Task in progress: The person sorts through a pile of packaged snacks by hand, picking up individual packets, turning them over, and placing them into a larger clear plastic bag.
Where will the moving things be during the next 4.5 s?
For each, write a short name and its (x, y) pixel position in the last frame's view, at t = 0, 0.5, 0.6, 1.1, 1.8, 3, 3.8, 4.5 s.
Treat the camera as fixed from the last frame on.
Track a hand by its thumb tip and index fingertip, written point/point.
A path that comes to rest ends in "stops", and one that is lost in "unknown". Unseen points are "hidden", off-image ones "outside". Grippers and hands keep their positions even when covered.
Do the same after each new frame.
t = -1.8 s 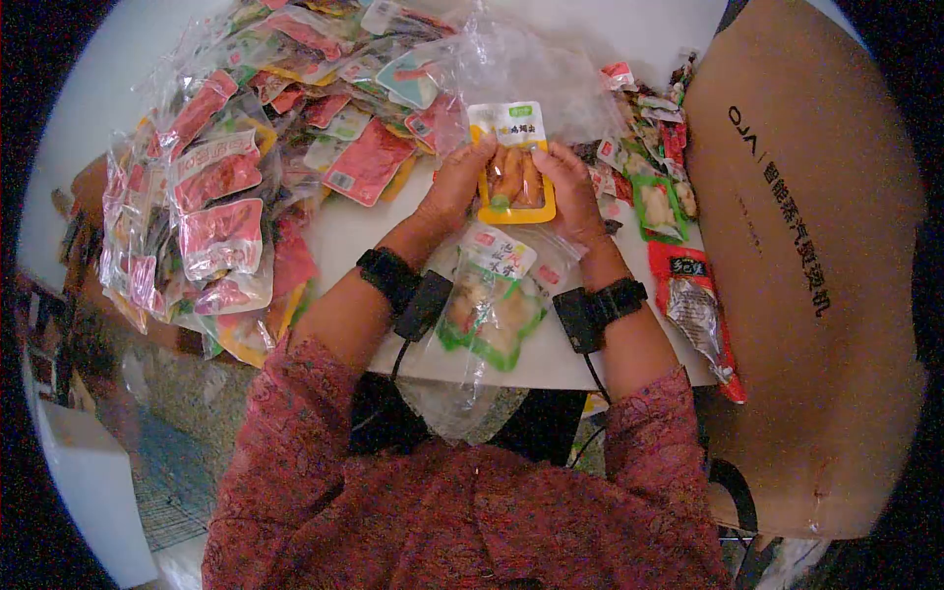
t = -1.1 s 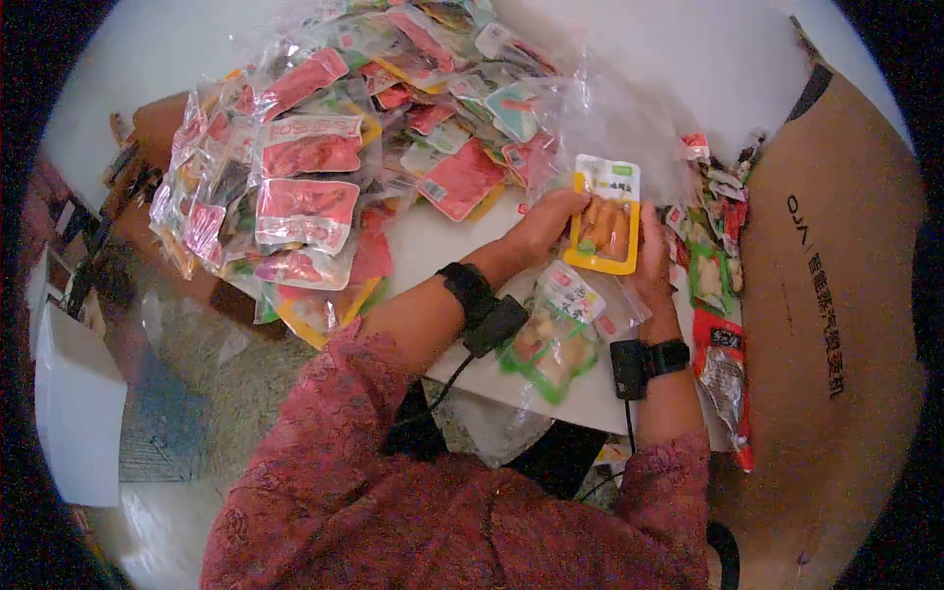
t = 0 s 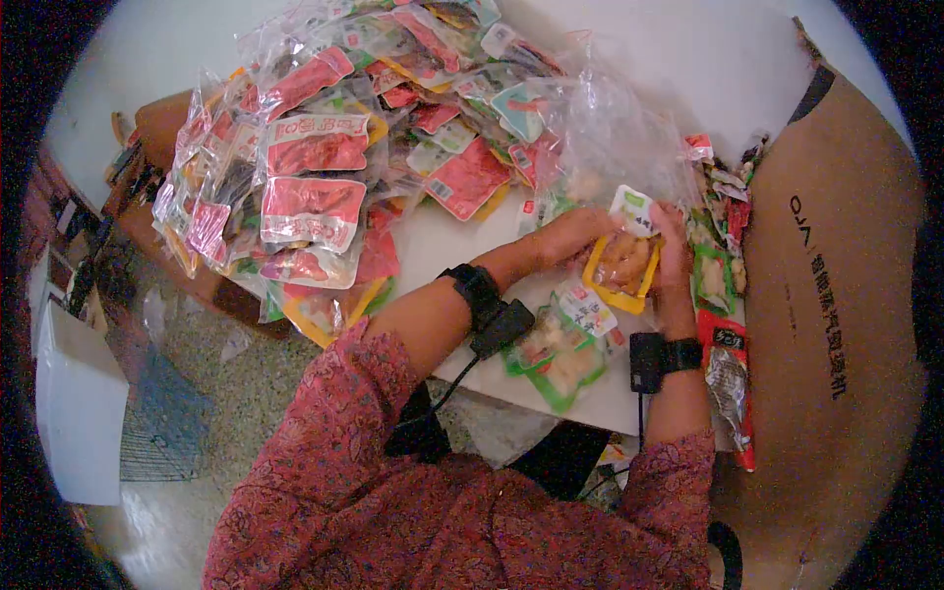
yellow-edged snack packet: (624, 254) (621, 239) (623, 240) (621, 247) (618, 247) (637, 232) stops
left hand: (612, 227)/(619, 245) (607, 218)/(616, 226) (608, 220)/(617, 228) (614, 228)/(619, 241) (615, 226)/(619, 240) (615, 257)/(622, 253) (620, 253)/(616, 259) (619, 254)/(622, 235)
right hand: (663, 206)/(650, 204) (657, 206)/(649, 204) (659, 207)/(651, 206) (649, 210)/(644, 207) (645, 206)/(637, 204) (669, 208)/(662, 214) (677, 207)/(664, 208) (661, 207)/(667, 188)

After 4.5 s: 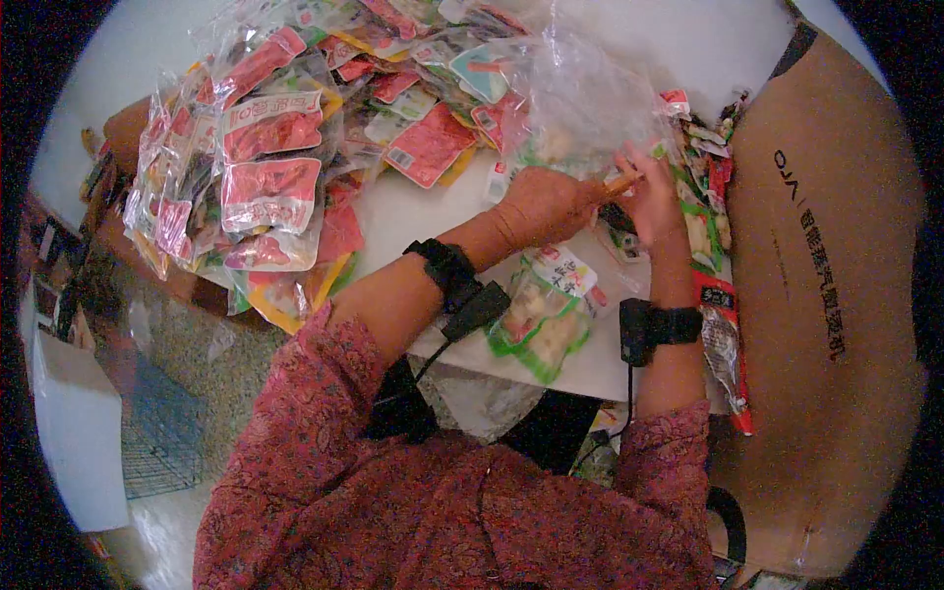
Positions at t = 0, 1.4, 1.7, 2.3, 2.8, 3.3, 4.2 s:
yellow-edged snack packet: (615, 186) (535, 286) (549, 274) (550, 273) (537, 262) stops
clear packet with dark drumstick: (619, 224) (619, 224) (616, 213) (624, 223) (614, 202) (602, 199) (607, 203)
clear plastic bag with green snack packets: (546, 299) (518, 274) (527, 281) (525, 278) (514, 288) (524, 302) (524, 302)
left hand: (594, 211)/(597, 192) (569, 171)/(564, 168) (580, 189)/(567, 197) (568, 184)/(571, 184) (584, 184)/(582, 199) (590, 172)/(576, 200) (579, 174)/(570, 193)
right hand: (637, 160)/(643, 142) (615, 198)/(615, 196) (620, 233)/(626, 192) (628, 214)/(626, 187) (633, 176)/(605, 179) (611, 171)/(606, 172) (621, 164)/(611, 168)

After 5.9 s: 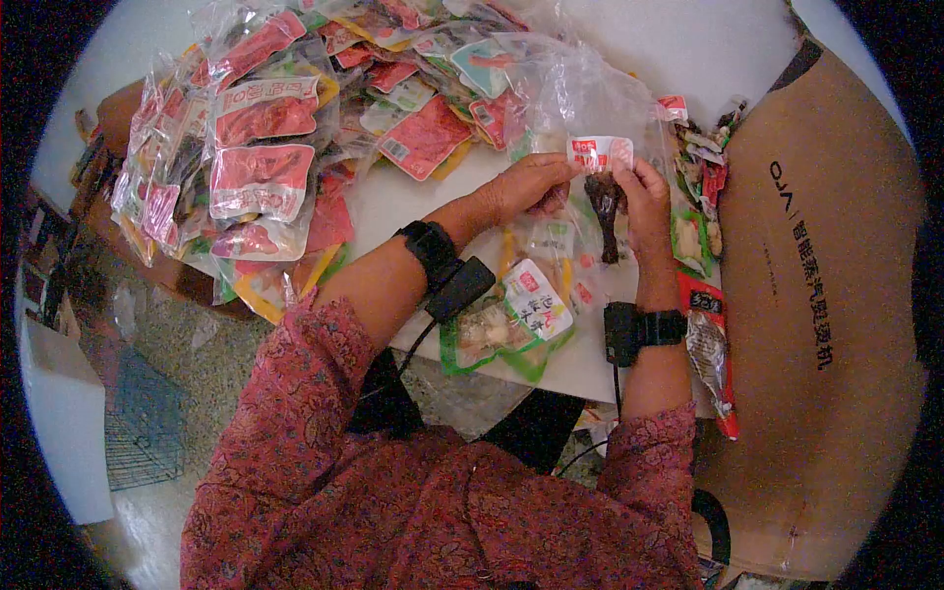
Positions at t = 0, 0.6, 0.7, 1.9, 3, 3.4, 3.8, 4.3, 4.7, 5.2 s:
yellow-edged snack packet: (538, 263) (538, 263) (538, 263) (538, 263) (538, 263) (538, 263) (538, 263) (534, 268) (517, 255) (531, 265)
clear packet with dark drumstick: (603, 199) (627, 179) (627, 178) (640, 189) (656, 194) (642, 170) (652, 168) (618, 184) (574, 183) (489, 242)
left hand: (581, 169)/(568, 189) (582, 222)/(582, 231) (582, 222)/(582, 230) (600, 227)/(605, 206) (585, 221)/(628, 201) (593, 177)/(609, 166) (592, 178)/(592, 150) (578, 189)/(578, 183) (574, 172)/(570, 173) (566, 173)/(556, 172)
right hand: (618, 164)/(609, 164) (651, 154)/(644, 152) (653, 154)/(646, 149) (670, 169)/(661, 161) (692, 177)/(676, 163) (691, 173)/(673, 155) (688, 170)/(689, 165) (651, 167)/(651, 154) (614, 170)/(615, 163) (611, 177)/(599, 175)

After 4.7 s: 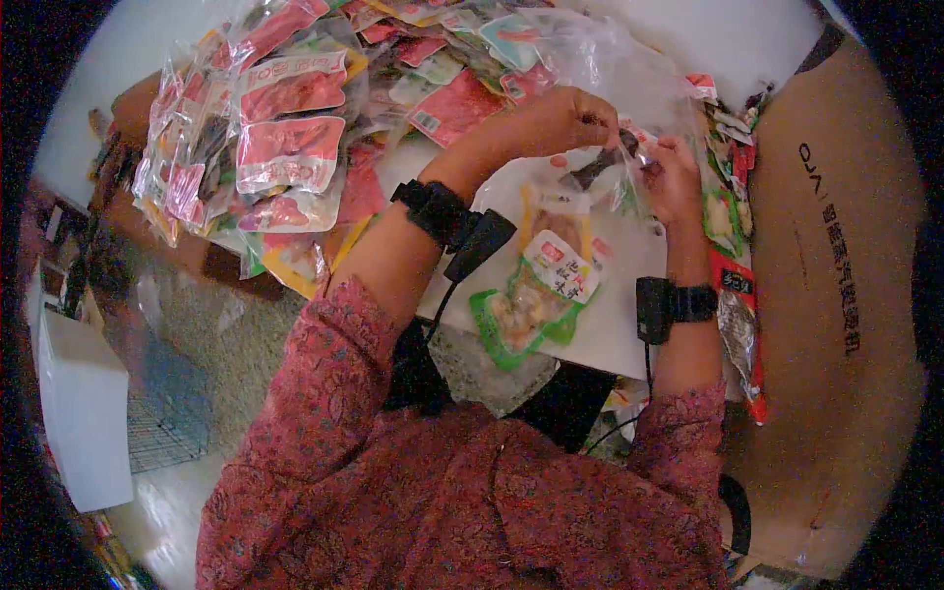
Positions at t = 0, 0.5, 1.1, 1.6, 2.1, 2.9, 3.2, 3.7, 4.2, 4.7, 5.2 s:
yellow-edged snack packet: (555, 224) (566, 235) (565, 234) (567, 235) (571, 226) (572, 214) (569, 219) (577, 226) (578, 233) (590, 242) (592, 244)
clear packet with dark drumstick: (608, 156) (524, 213) (522, 211) (528, 210) (525, 200) (524, 194) (525, 194) (530, 201) (534, 206) (542, 212) (545, 220)
red and white snack packet: hidden hidden hidden hidden hidden hidden hidden (747, 155) (745, 156) (690, 129) (625, 157)
clear plastic bag with green snack packets: (546, 254) (550, 252) (548, 267) (554, 266) (554, 254) (554, 245) (557, 249) (558, 255) (558, 263) (561, 267) (561, 277)
left hand: (609, 144)/(605, 145) (601, 145)/(591, 145) (589, 185)/(579, 180) (589, 168)/(577, 173) (581, 140)/(571, 149) (569, 126)/(563, 133) (579, 114)/(579, 131) (589, 151)/(586, 160) (588, 154)/(583, 159) (602, 139)/(602, 145) (593, 116)/(588, 140)
right hand: (648, 144)/(648, 138) (646, 151)/(633, 149) (696, 152)/(696, 149) (676, 159)/(675, 160) (660, 164)/(668, 165) (666, 162)/(667, 168) (668, 160)/(670, 165) (732, 156)/(740, 148) (734, 177)/(742, 171) (699, 140)/(692, 134) (647, 154)/(630, 158)

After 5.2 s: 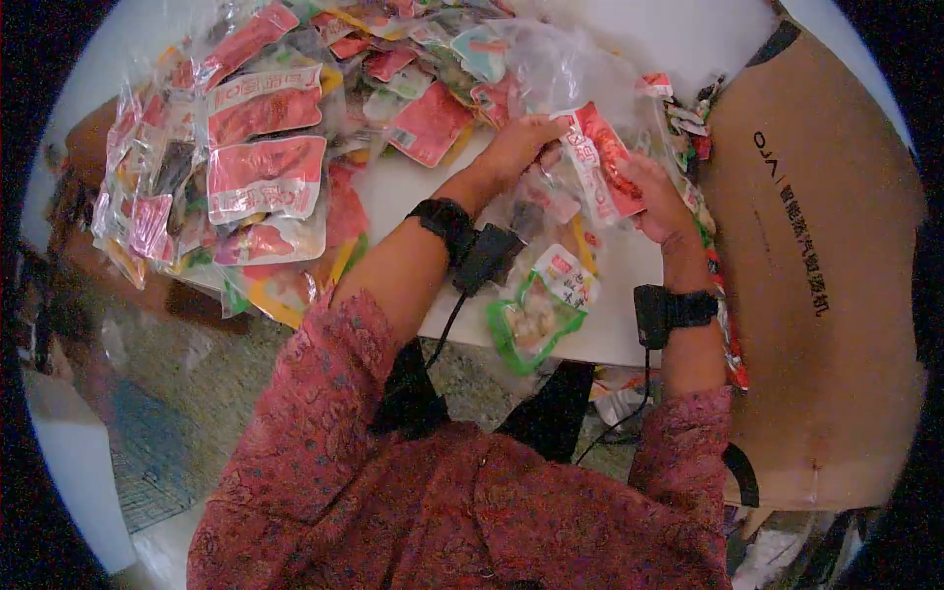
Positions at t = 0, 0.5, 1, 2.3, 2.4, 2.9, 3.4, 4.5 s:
red and white snack packet: (602, 162) (604, 154) (607, 164) (618, 154) (616, 154) (616, 153) (621, 168) (601, 150)
left hand: (571, 125)/(566, 148) (583, 159)/(579, 169) (576, 175)/(581, 178) (591, 187)/(592, 189) (585, 186)/(588, 188) (584, 185)/(590, 186) (584, 189)/(591, 187) (587, 179)/(591, 155)
right hand: (623, 159)/(606, 163) (619, 135)/(597, 137) (626, 143)/(602, 150) (643, 140)/(619, 141) (641, 140)/(616, 139) (639, 140)/(617, 142) (656, 142)/(641, 136) (639, 140)/(624, 130)

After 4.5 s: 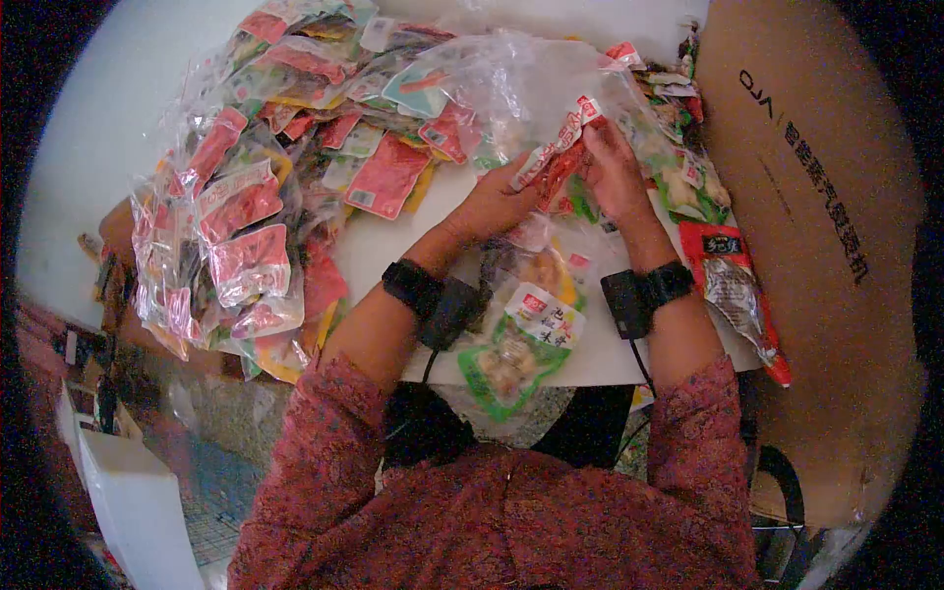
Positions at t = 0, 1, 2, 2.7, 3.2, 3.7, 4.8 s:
clear packet with dark drumstick: (494, 267) (490, 267) (466, 320) (451, 314) (438, 308) hidden hidden
red and white snack packet: (558, 152) (583, 157) (502, 240) (481, 332) (465, 360) outside hidden
clear plastic bag with green snack packets: (522, 316) (523, 305) (510, 306) (486, 305) (466, 331) outside (401, 17)
empty clear plastic bag: (538, 81) (538, 81) (538, 81) (538, 81) (538, 81) (538, 81) (553, 95)
left hand: (547, 188)/(551, 160) (526, 175)/(526, 167) (547, 155)/(530, 151) (530, 145)/(507, 138) (476, 232)/(477, 180) outside (516, 79)/(507, 62)
right hand: (595, 127)/(579, 120) (622, 142)/(609, 137) (553, 203)/(545, 203) (573, 174)/(543, 146) (508, 220)/(496, 221) (578, 127)/(566, 130) (556, 168)/(555, 167)

